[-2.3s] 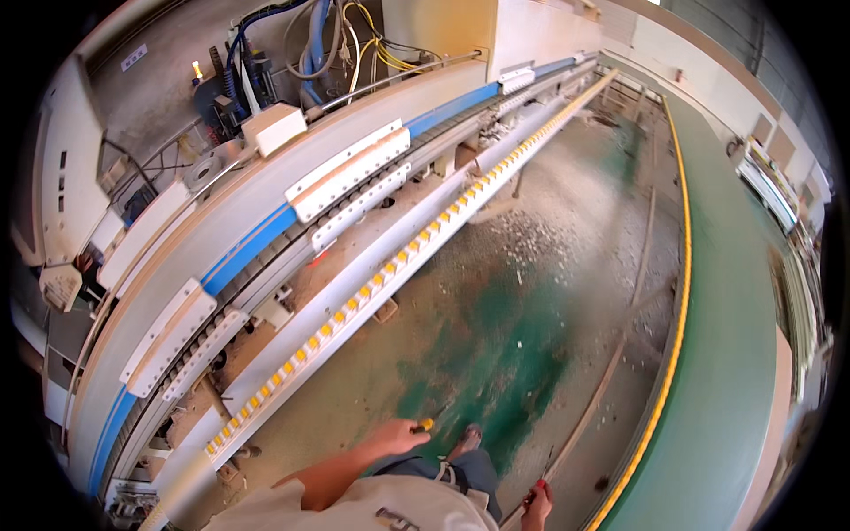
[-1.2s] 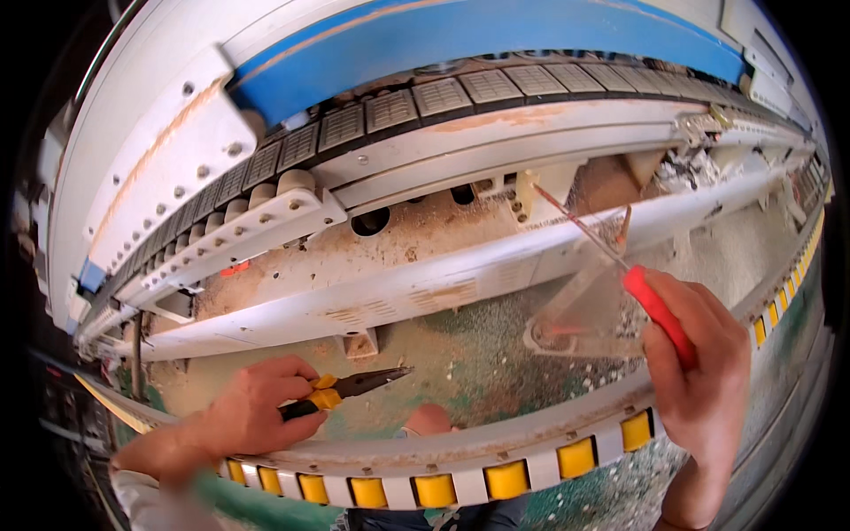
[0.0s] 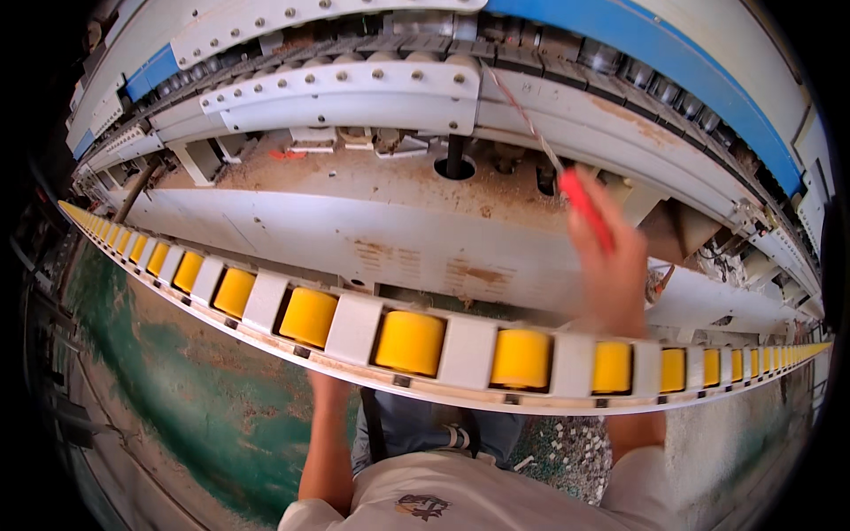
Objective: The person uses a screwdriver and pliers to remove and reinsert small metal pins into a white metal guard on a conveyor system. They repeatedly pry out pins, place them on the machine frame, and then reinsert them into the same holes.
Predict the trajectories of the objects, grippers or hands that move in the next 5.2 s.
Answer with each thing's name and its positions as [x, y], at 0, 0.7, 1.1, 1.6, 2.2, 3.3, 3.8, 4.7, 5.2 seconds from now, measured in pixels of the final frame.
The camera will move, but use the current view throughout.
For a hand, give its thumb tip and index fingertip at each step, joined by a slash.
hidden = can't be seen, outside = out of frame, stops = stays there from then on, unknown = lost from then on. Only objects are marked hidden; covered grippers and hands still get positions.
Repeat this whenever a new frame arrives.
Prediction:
red-handled screwdriver: [567, 179] [512, 61] [506, 62] [511, 58] [518, 53] [512, 40] [513, 41] [514, 42] [523, 43]
yellow and green pliers: hidden [443, 292] [444, 291] [445, 279] [443, 271] [427, 219] [433, 189] [359, 170] [359, 170]
left hand: [327, 341]/[331, 326] [444, 312]/[438, 299] [441, 312]/[436, 303] [446, 298]/[441, 293] [443, 290]/[439, 283] [426, 238]/[415, 232] [425, 204]/[417, 192] [449, 158]/[453, 146] [517, 60]/[507, 36]
right hand: [578, 216]/[584, 177] [526, 65]/[522, 61] [522, 57]/[517, 55] [514, 51]/[512, 60] [507, 43]/[513, 51] [516, 34]/[518, 34] [522, 17]/[530, 23] [516, 49]/[523, 49] [510, 40]/[521, 30]

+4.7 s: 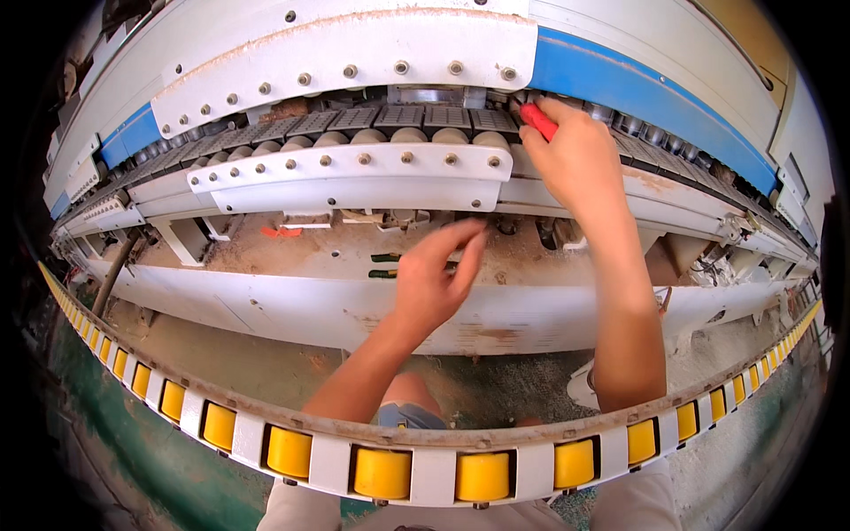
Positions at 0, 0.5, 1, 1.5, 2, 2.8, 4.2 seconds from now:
red-handled screwdriver: [533, 115] [541, 116] [548, 133] [550, 135] [546, 134] [555, 149] [517, 454]
left hand: [473, 243]/[476, 229] [536, 135]/[527, 110] [531, 125]/[524, 117] [534, 129]/[525, 121] [533, 142]/[524, 130] [540, 152]/[531, 141] [557, 431]/[556, 438]
right hand: [538, 124]/[540, 121] [533, 116]/[535, 100] [533, 125]/[532, 129] [532, 136]/[535, 130] [535, 142]/[538, 144] [543, 152]/[542, 158] [512, 463]/[499, 463]

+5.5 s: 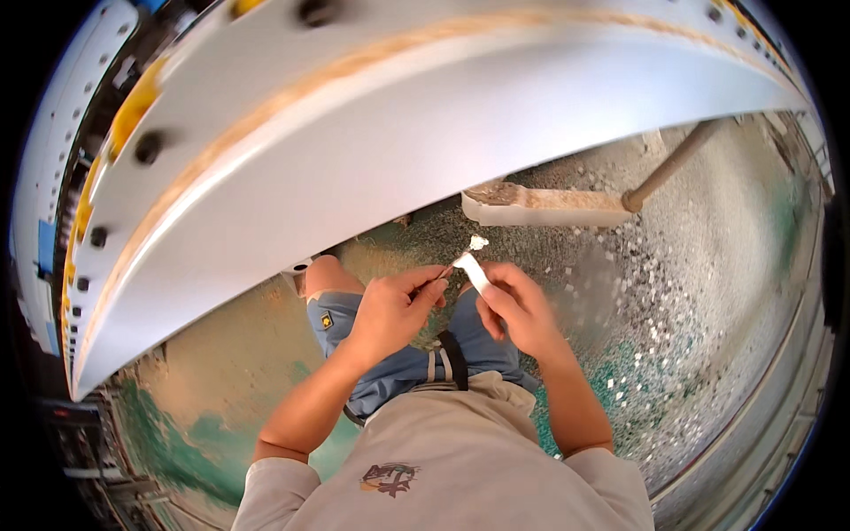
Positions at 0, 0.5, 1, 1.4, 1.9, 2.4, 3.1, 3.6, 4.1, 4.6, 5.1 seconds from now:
red-handled screwdriver: [436, 279] hidden hidden hidden hidden hidden hidden hidden [303, 222] [308, 179] [285, 190]
white plastic strip: [471, 271] [442, 240] [421, 219] [409, 207] hidden hidden [395, 218] [382, 223] [367, 230] [347, 238] [347, 238]
left hand: [440, 284]/[444, 273] [343, 306]/[346, 295] [335, 311]/[336, 302] [336, 316]/[337, 307] [338, 313]/[339, 306] [335, 316]/[335, 310] [328, 311]/[329, 306] [311, 281]/[320, 284] [273, 200]/[282, 189] [171, 145]/[178, 127] [190, 177]/[197, 175]
right hand: [487, 286]/[479, 287] [462, 235]/[457, 225] [485, 323]/[483, 308] [487, 356]/[488, 341] [485, 361]/[487, 345] [483, 369]/[485, 353] [477, 357]/[480, 338] [372, 244]/[373, 212] [318, 264]/[316, 226] [306, 206]/[303, 175] [297, 205]/[273, 169]

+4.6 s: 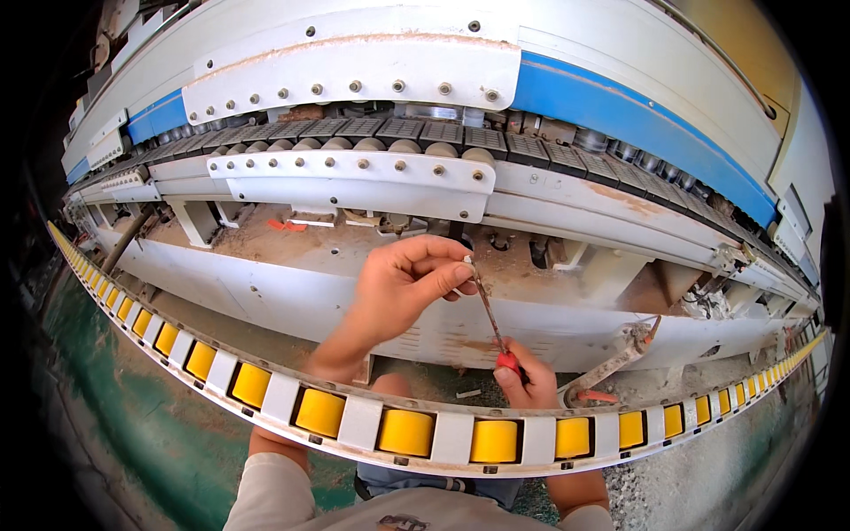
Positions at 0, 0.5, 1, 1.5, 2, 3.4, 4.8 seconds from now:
red-handled screwdriver: [505, 353] [505, 362] [552, 304] [539, 173] [542, 169] [530, 162] [538, 159]
left hand: [462, 270]/[467, 253] [427, 287]/[428, 287] [428, 278]/[430, 285] [503, 188]/[508, 168] [524, 158]/[530, 129] [528, 154]/[527, 132] [541, 162]/[521, 149]
right hand: [496, 372]/[499, 345] [504, 377]/[510, 346] [566, 332]/[566, 309] [552, 174]/[556, 165] [533, 142]/[531, 143] [527, 148]/[526, 148] [533, 157]/[541, 162]

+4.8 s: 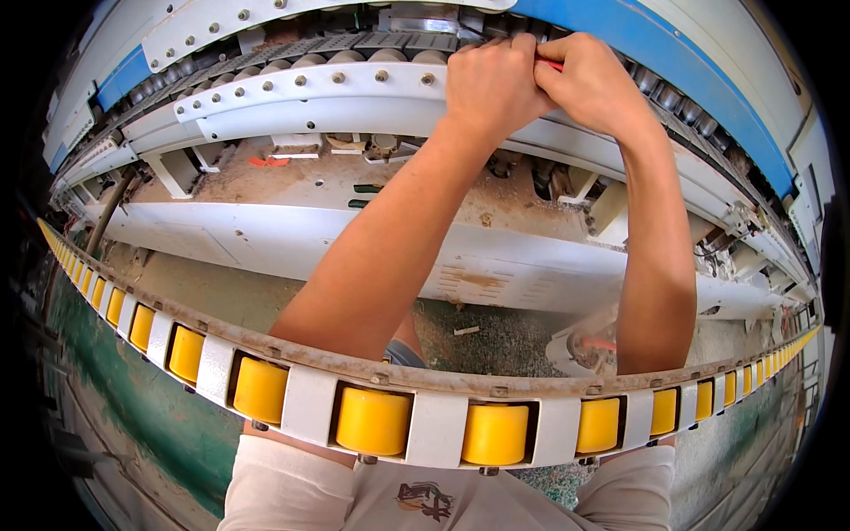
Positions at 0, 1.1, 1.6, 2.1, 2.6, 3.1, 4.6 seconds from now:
red-handled screwdriver: [550, 65] [556, 80] [459, 342] [326, 220] [349, 185] [339, 188] [339, 188]
yellow and green pliers: [368, 195] [368, 195] [368, 195] [400, 194] [500, 264] [524, 63] [524, 68]
left hand: [550, 78]/[527, 62] [555, 111]/[550, 66] [450, 305]/[461, 295] [337, 233]/[329, 226] [344, 192]/[344, 187] [540, 98]/[553, 125] [531, 98]/[564, 122]
right hand: [543, 68]/[551, 77] [559, 91]/[559, 82] [464, 330]/[460, 303] [376, 203]/[382, 211] [530, 299]/[532, 267] [553, 83]/[546, 78] [568, 126]/[574, 100]

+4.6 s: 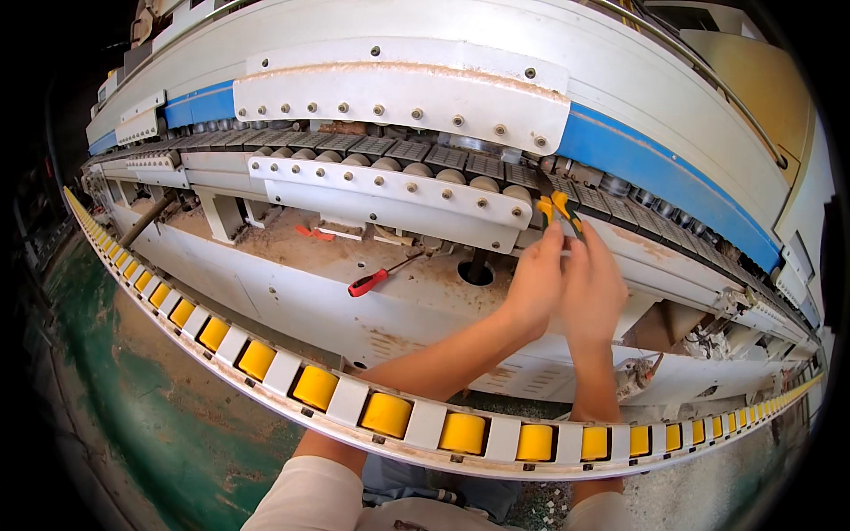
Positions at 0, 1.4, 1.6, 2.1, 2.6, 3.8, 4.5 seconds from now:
yellow and green pliers: [554, 204] [522, 349] [508, 350] [496, 371] [548, 241] [541, 174] [532, 174]
left hand: [555, 225]/[578, 243] [487, 329]/[489, 311] [469, 321]/[472, 314] [306, 372]/[301, 379] [522, 291]/[528, 285] [555, 189]/[578, 202] [548, 185]/[576, 192]
right hand: [580, 248]/[587, 227] [517, 374]/[526, 343] [500, 384]/[506, 353] [497, 401]/[505, 381] [574, 278]/[564, 260] [570, 174]/[572, 164] [567, 168]/[574, 162]

